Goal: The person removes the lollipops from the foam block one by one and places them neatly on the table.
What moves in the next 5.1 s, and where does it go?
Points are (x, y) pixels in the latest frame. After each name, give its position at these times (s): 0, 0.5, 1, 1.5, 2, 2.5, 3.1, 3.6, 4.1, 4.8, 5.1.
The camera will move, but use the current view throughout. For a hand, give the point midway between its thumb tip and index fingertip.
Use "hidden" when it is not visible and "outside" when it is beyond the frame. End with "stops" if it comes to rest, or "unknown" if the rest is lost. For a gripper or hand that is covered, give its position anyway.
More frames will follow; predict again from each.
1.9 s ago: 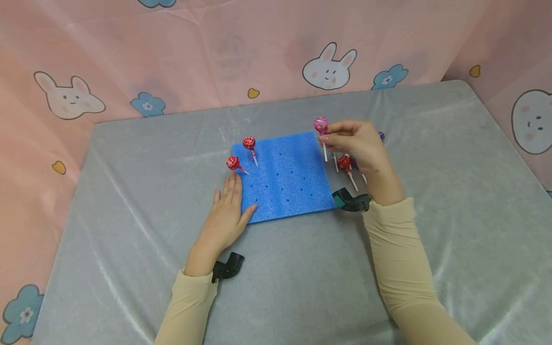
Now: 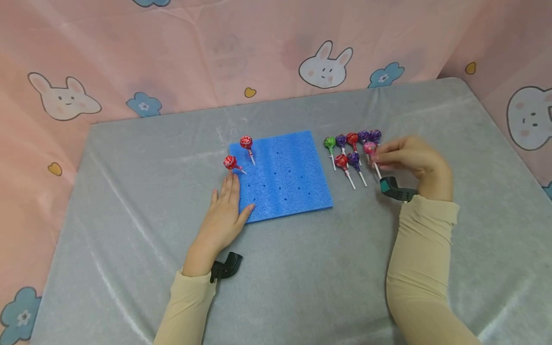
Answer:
right hand: (376, 158) (375, 162) (374, 163) (375, 164) (378, 160) (376, 155) (354, 144) (326, 140) (293, 145) (269, 148) (264, 148)

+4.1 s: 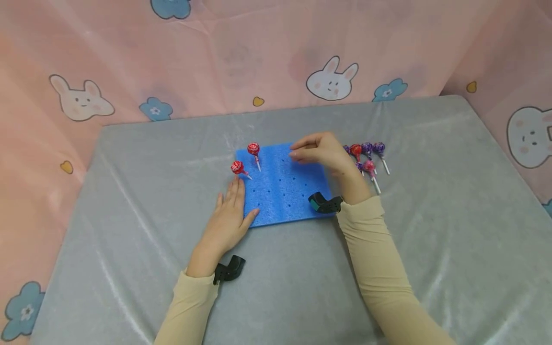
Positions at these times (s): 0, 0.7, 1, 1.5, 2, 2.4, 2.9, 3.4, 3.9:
red lollipop: (255, 154) (255, 154) (255, 154) (255, 155) (255, 154) (259, 152) (260, 152) (265, 153) (290, 154)
right hand: (299, 152) (276, 155) (271, 154) (267, 160) (265, 162) (266, 161) (268, 160) (272, 161) (295, 164)

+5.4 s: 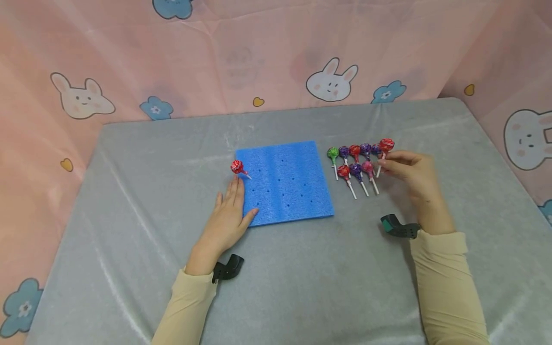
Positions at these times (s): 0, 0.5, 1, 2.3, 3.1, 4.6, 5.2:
red lollipop: (385, 151) (384, 160) (383, 165) (381, 168) stops
right hand: (386, 160) (390, 169) (390, 172) (388, 173) (388, 168) (281, 171) (258, 172)

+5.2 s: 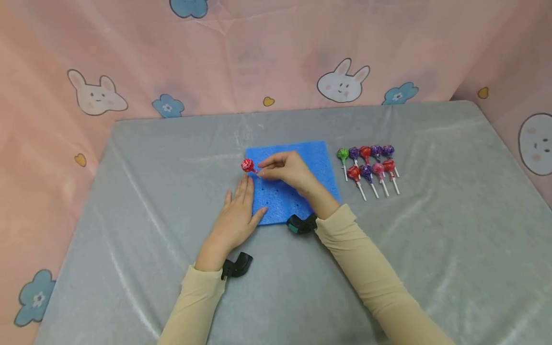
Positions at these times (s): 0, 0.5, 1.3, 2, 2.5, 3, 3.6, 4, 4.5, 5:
red lollipop: (250, 168) (249, 168) (253, 165) (261, 157) (277, 149) (286, 147) (300, 143) (310, 142) (322, 143) (340, 141)
right hand: (268, 171) (264, 172) (265, 171) (270, 165) (286, 159) (295, 156) (308, 154) (318, 153) (330, 154) (346, 152)

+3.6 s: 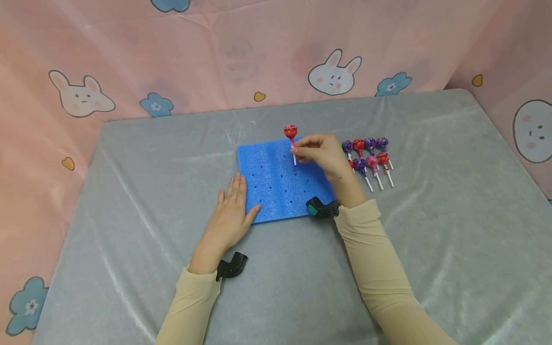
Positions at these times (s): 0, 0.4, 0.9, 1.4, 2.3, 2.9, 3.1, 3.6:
red lollipop: (292, 139) (302, 138) (314, 138) (332, 135) (380, 139) (403, 157) (401, 163) (399, 162)
right hand: (300, 150) (310, 149) (322, 149) (338, 146) (386, 148) (405, 163) (406, 170) (404, 168)

